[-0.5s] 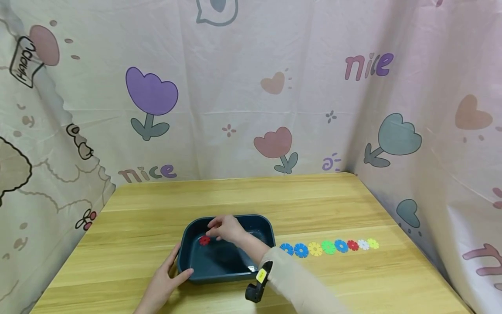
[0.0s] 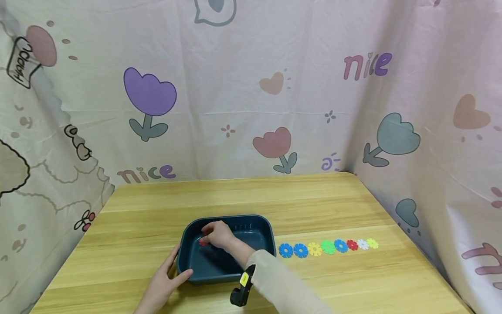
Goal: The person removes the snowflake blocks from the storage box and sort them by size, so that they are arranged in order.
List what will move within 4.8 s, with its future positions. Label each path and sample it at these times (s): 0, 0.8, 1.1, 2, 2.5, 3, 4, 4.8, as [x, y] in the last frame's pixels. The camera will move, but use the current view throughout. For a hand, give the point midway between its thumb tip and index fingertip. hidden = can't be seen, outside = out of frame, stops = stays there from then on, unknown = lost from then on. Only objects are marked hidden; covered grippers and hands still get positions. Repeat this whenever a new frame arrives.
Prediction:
pinkish-red snowflake block: [203, 242] [202, 247] [202, 249] [202, 240] [222, 231] [256, 225] [349, 228] [384, 237]
right hand: [194, 239] [195, 249] [196, 251] [200, 242] [220, 233] [254, 226] [349, 231] [386, 242]

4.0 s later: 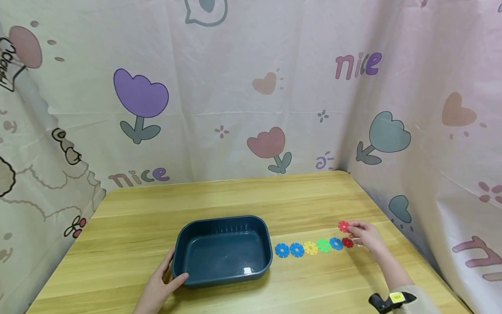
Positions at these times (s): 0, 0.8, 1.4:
pinkish-red snowflake block: [344, 226] [378, 234] hidden
right hand: [343, 228] [380, 239] unknown

